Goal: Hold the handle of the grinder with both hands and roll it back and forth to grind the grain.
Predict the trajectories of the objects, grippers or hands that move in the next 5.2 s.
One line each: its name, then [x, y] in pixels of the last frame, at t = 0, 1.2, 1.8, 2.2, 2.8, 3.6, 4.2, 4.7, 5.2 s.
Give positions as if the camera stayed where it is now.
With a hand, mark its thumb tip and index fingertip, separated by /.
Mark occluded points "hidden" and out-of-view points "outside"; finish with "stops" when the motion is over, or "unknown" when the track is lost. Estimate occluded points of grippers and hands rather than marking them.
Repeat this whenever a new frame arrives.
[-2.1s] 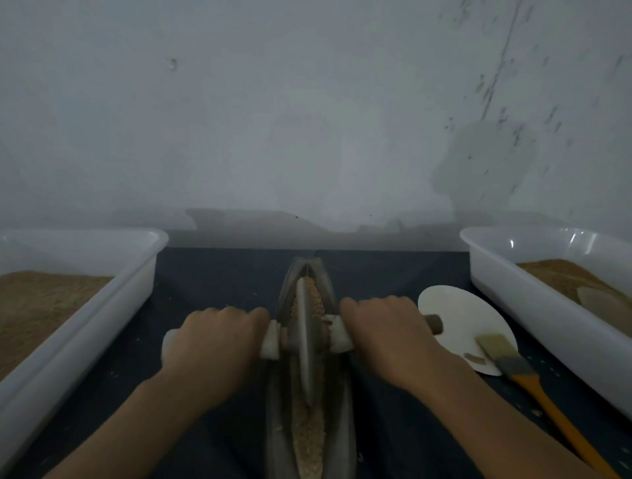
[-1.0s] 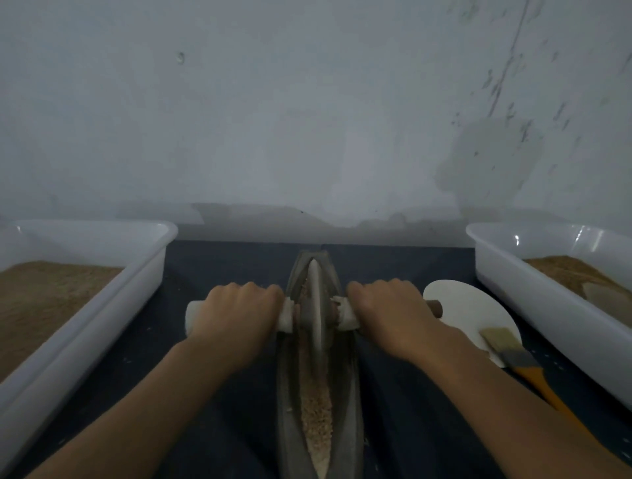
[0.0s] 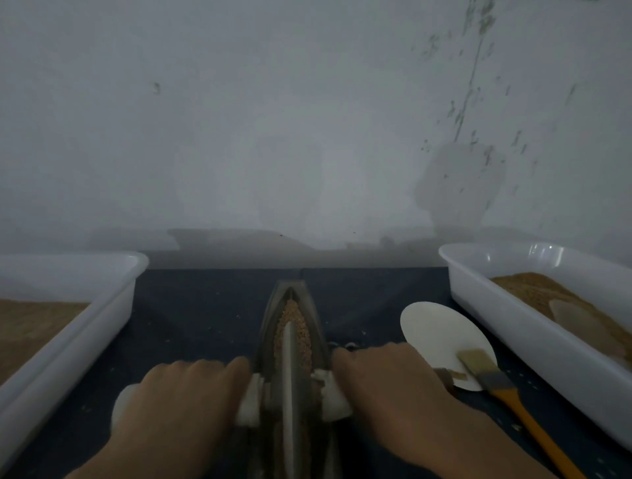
metal grinding wheel with handles: [291, 398] [292, 347] [291, 394] [291, 350] [294, 340] [296, 339] [292, 348] [298, 385] [295, 394]
left hand: [251, 408]/[239, 392] [251, 353]/[244, 343] [248, 406]/[237, 388] [252, 351]/[248, 342] [251, 345]/[246, 334] [251, 342]/[248, 331] [254, 355]/[250, 343] [242, 387]/[236, 376] [242, 405]/[232, 388]
right hand: [348, 384]/[338, 361] [338, 340]/[334, 325] [345, 386]/[334, 361] [333, 343]/[331, 327] [328, 342]/[335, 327] [327, 341]/[334, 326] [333, 343]/[334, 330] [343, 379]/[339, 365] [347, 386]/[337, 365]

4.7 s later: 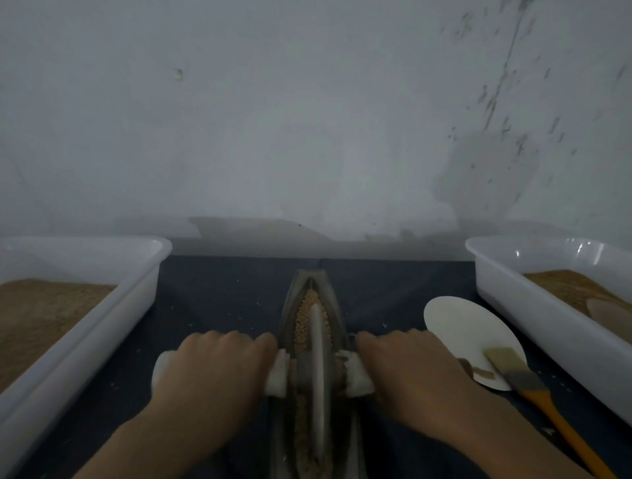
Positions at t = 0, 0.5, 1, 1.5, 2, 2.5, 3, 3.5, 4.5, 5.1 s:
metal grinding wheel with handles: [319, 374] [316, 383] [312, 332] [314, 358] [309, 384] [314, 334] [314, 373] [313, 373] [313, 386] [310, 382]
left hand: [264, 374]/[258, 363] [264, 392]/[254, 374] [272, 337]/[265, 327] [263, 362]/[257, 351] [264, 397]/[254, 379] [275, 338]/[270, 325] [268, 376]/[260, 363] [274, 378]/[263, 363] [276, 388]/[260, 377] [271, 394]/[267, 380]
right hand: [365, 371]/[361, 357] [370, 378]/[359, 357] [355, 330]/[354, 315] [360, 355]/[356, 339] [365, 376]/[356, 353] [358, 333]/[357, 321] [363, 372]/[358, 349] [363, 367]/[356, 345] [364, 379]/[356, 355] [371, 378]/[359, 357]

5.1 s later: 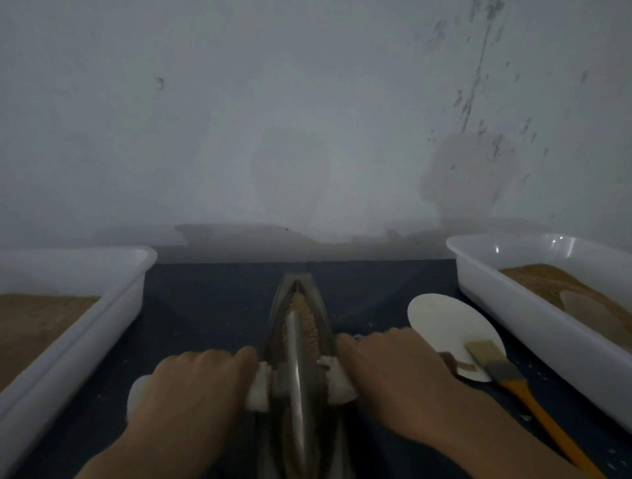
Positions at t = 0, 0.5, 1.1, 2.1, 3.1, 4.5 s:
metal grinding wheel with handles: [297, 382] [304, 338] [306, 353] [304, 334] [301, 360] [300, 340]
left hand: [260, 396]/[255, 383] [263, 347]/[259, 331] [257, 356]/[253, 344] [262, 336]/[259, 325] [262, 368]/[255, 355] [267, 348]/[257, 335]
right hand: [357, 376]/[345, 356] [344, 338]/[344, 325] [343, 355]/[345, 339] [350, 327]/[347, 318] [348, 358]/[344, 339] [342, 337]/[340, 320]

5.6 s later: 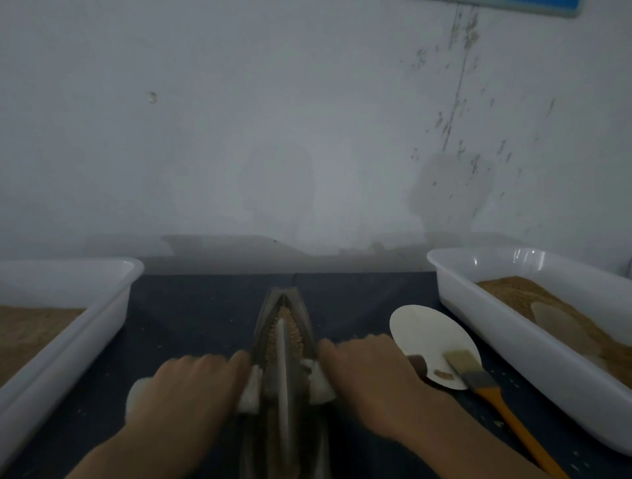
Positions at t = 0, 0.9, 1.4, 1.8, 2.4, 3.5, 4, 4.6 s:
metal grinding wheel with handles: [284, 386] [293, 409] [287, 340] [294, 415] [287, 379] [285, 369] [290, 417] [290, 398]
left hand: [252, 393]/[245, 374] [229, 418]/[229, 399] [239, 349]/[239, 336] [248, 422]/[245, 396] [240, 390]/[239, 374] [234, 372]/[234, 362] outside/[220, 432] [241, 408]/[239, 386]
right hand: [328, 377]/[323, 357] [359, 440]/[347, 398] [324, 339]/[325, 326] [339, 405]/[336, 389] [330, 380]/[326, 358] [337, 370]/[332, 355] [368, 449]/[353, 408] [336, 404]/[333, 378]

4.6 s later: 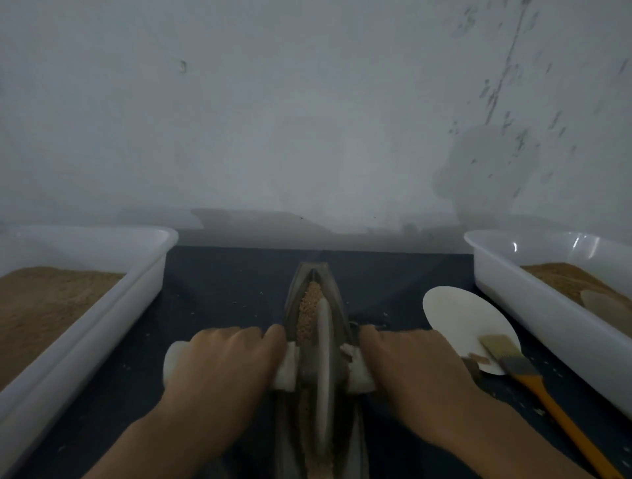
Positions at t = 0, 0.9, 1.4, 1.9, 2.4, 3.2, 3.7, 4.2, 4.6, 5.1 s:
metal grinding wheel with handles: [323, 368] [321, 379] [314, 328] [315, 343] [320, 383] [325, 387] [313, 331] [327, 360] [325, 363] [322, 333]
left hand: [275, 375]/[275, 353] [277, 387]/[277, 361] [285, 338]/[282, 319] [281, 351]/[277, 335] [281, 381]/[274, 360] [249, 436]/[264, 389] [270, 331]/[267, 325] [257, 357]/[263, 348] [257, 360]/[261, 349] [266, 331]/[268, 321]
right hand: [368, 378]/[366, 353] [379, 392]/[373, 362] [365, 327]/[357, 313] [360, 344]/[357, 328] [385, 409]/[378, 374] [403, 434]/[377, 380] [361, 329]/[358, 313] [367, 368]/[376, 349] [375, 380]/[376, 355] [364, 340]/[366, 326]

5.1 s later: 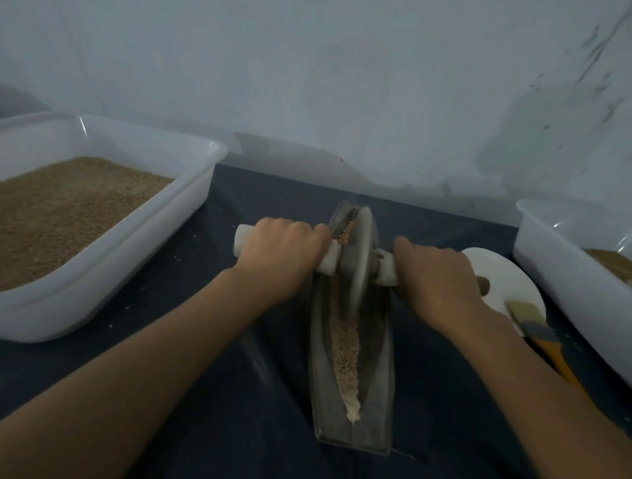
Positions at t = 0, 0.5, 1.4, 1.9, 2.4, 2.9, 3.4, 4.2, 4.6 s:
metal grinding wheel with handles: [358, 263] [369, 308] [366, 317] [355, 261] [346, 279] [350, 306] [349, 261] [355, 257] [366, 313]
left hand: [306, 251]/[312, 240] [296, 299]/[310, 286] [289, 334]/[296, 298] [301, 255]/[309, 240] [316, 262]/[314, 252] [314, 301]/[313, 276] [305, 263]/[309, 246] [304, 252]/[309, 239] [286, 303]/[301, 281]
right hand: [394, 279]/[403, 264] [401, 330]/[405, 304] [403, 323]/[409, 301] [414, 274]/[412, 261] [413, 277]/[407, 267] [409, 305]/[408, 295] [414, 272]/[407, 256] [403, 266]/[411, 255] [431, 367]/[427, 324]

